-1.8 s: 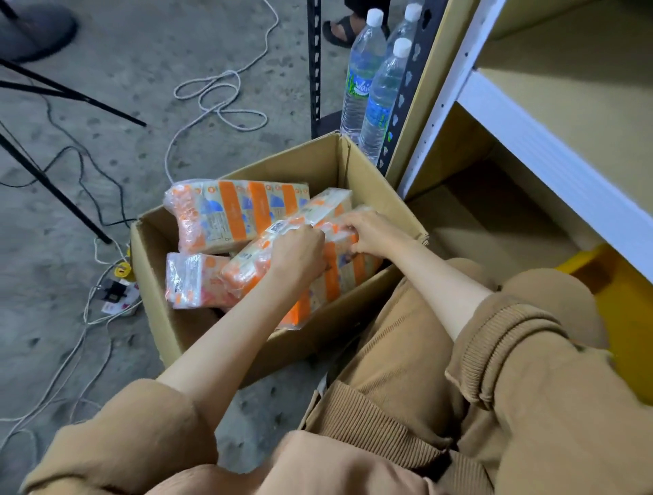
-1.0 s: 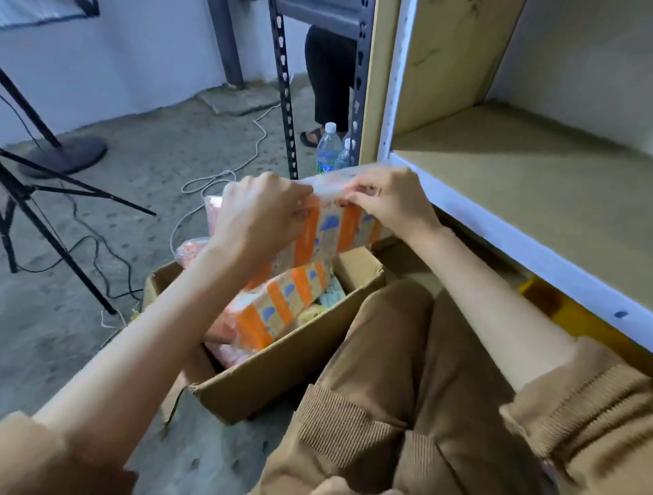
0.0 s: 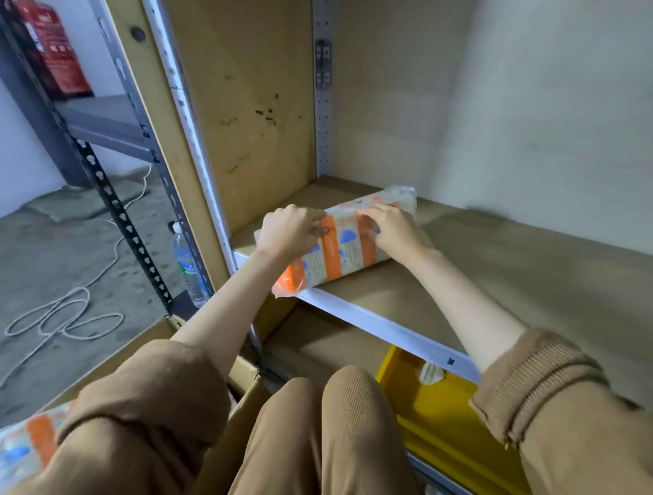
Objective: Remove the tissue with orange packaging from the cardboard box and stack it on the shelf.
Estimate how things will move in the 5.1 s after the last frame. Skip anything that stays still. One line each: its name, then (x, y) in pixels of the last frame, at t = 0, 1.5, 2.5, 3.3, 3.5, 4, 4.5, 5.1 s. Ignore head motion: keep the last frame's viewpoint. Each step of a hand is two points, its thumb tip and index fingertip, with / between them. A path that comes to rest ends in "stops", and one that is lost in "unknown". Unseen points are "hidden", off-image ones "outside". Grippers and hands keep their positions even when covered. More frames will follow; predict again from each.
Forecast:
orange-striped tissue pack: (339, 243) (308, 187) (308, 194) stops
orange-striped tissue pack: (159, 429) (159, 429) (159, 429) (159, 429) (158, 428) (173, 450) (175, 444) (158, 330)
left hand: (323, 224)/(323, 207) (311, 206)/(293, 187) (278, 262)/(278, 246) (152, 461)/(150, 435) (124, 465)/(115, 435) (139, 465)/(98, 452) (125, 450)/(107, 446) (77, 368)/(55, 362)
right hand: (370, 227)/(360, 206) (341, 249)/(348, 240) (298, 285)/(300, 278) (177, 421)/(173, 400) (161, 432)/(153, 407) (146, 452)/(113, 422) (143, 430)/(135, 417) (117, 342)/(115, 324)

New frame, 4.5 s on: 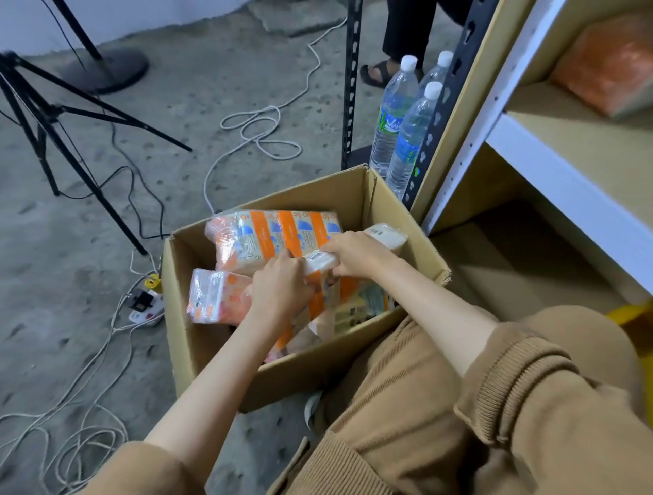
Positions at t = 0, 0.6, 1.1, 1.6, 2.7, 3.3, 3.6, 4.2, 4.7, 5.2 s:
orange-striped tissue pack: (321, 281) (369, 187) outside outside outside outside outside outside outside outside
left hand: (316, 274)/(301, 261) (368, 181)/(338, 162) outside outside outside outside outside outside outside (369, 247)/(363, 229)
right hand: (330, 265)/(323, 249) (392, 170)/(391, 147) outside outside outside outside outside outside (641, 161)/(633, 157) (425, 229)/(424, 223)

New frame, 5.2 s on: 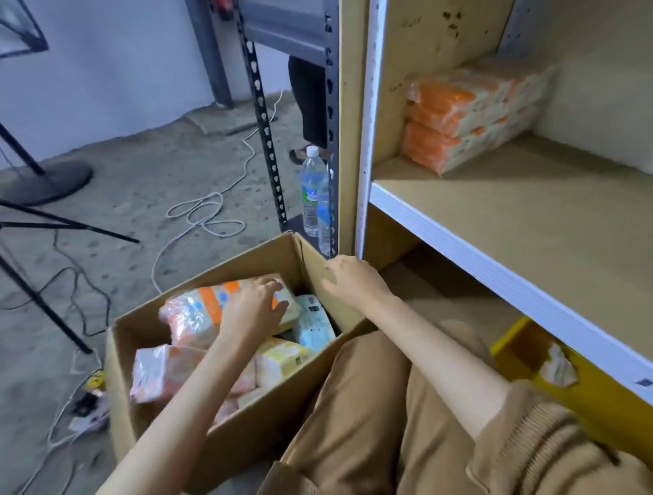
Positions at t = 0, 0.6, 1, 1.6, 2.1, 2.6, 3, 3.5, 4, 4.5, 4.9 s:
orange-striped tissue pack: (225, 309) (221, 306) (228, 305) (245, 295) (275, 250) (489, 198) (557, 217) (543, 179) (529, 166) (601, 73) (515, 24)
left hand: (286, 298)/(282, 284) (232, 329)/(230, 293) (228, 331)/(227, 314) (244, 310)/(245, 275) (265, 317)/(269, 258) (480, 226)/(509, 159) (533, 238)/(564, 182) (525, 221)/(535, 157) (523, 197)/(528, 146) (593, 88)/(594, 50) (519, 36)/outside
right hand: (327, 275)/(330, 271) (265, 329)/(264, 306) (264, 316)/(247, 284) (274, 304)/(259, 274) (325, 260)/(298, 214) (534, 231)/(531, 161) (586, 251)/(588, 186) (570, 230)/(597, 186) (522, 230)/(545, 214) (503, 209)/(536, 194) (489, 190)/(514, 177)

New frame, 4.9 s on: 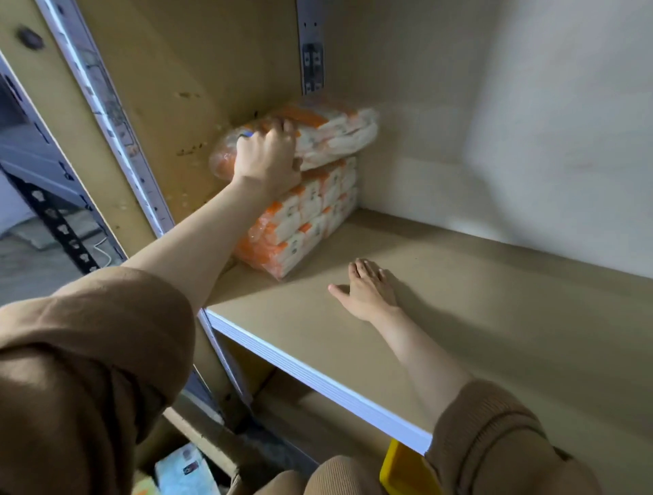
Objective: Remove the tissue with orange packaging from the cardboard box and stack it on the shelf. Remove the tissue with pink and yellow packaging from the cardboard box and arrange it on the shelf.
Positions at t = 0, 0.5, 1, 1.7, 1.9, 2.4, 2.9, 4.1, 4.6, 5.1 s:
orange-striped tissue pack: (298, 138) (294, 155) stops
left hand: (295, 155)/(281, 123) (303, 167)/(290, 147) (306, 173)/(299, 155) (194, 384)/(201, 361) (128, 477)/(143, 449) outside outside outside outside outside
right hand: (330, 284)/(352, 261) (327, 280)/(351, 255) (332, 280)/(349, 263) (243, 382)/(244, 361) (209, 435)/(209, 407) outside outside outside/(117, 478) outside outside/(146, 478)

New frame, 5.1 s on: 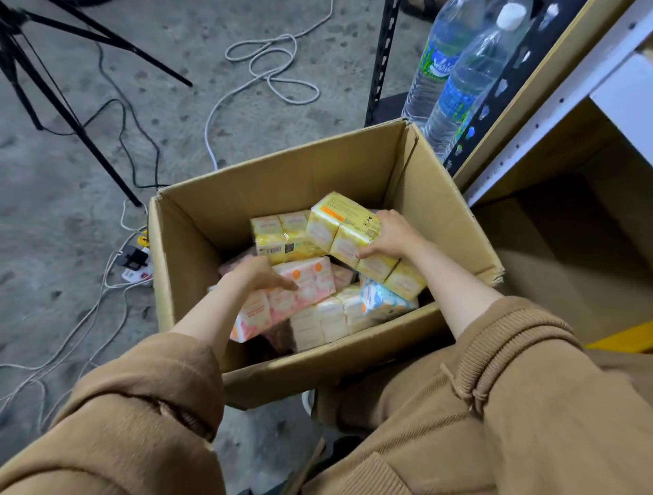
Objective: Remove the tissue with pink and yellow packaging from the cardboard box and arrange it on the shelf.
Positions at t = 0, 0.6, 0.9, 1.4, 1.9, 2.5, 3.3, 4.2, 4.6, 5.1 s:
pink pocket tissue pack: (278, 296) (271, 276) (272, 243) hidden outside outside outside outside outside outside
yellow pocket tissue pack: (365, 245) (377, 221) (430, 177) hidden hidden outside hidden hidden hidden outside
left hand: (300, 289)/(275, 272) (302, 273)/(277, 243) (304, 247)/(284, 183) outside outside outside outside outside outside outside
right hand: (354, 255)/(371, 214) (363, 240)/(386, 197) (405, 206)/(440, 143) unknown

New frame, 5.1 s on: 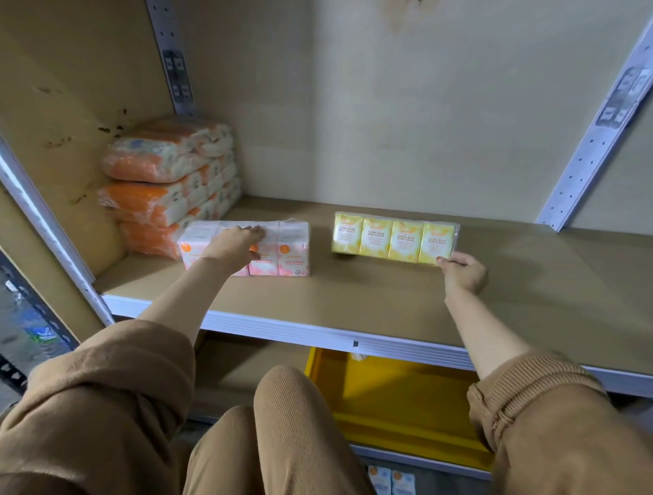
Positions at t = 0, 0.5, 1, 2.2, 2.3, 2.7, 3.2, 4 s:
pink pocket tissue pack: (247, 248) (246, 249) (248, 245) (275, 190) (275, 190) (273, 189) (274, 190) (271, 185)
yellow pocket tissue pack: (394, 240) (389, 247) (388, 243) (358, 198) (359, 197) (358, 195) (358, 194) (353, 192)
left hand: (255, 252)/(259, 226) (257, 251)/(260, 224) (250, 254)/(261, 216) (270, 197)/(282, 171) (270, 196)/(282, 171) (269, 198)/(280, 172) (256, 200)/(271, 178) (223, 232)/(227, 216)
right hand: (437, 261)/(446, 257) (411, 254)/(425, 220) (394, 255)/(392, 223) (367, 209)/(364, 189) (367, 209)/(364, 189) (366, 208)/(364, 187) (356, 209)/(362, 185) (279, 227)/(277, 216)

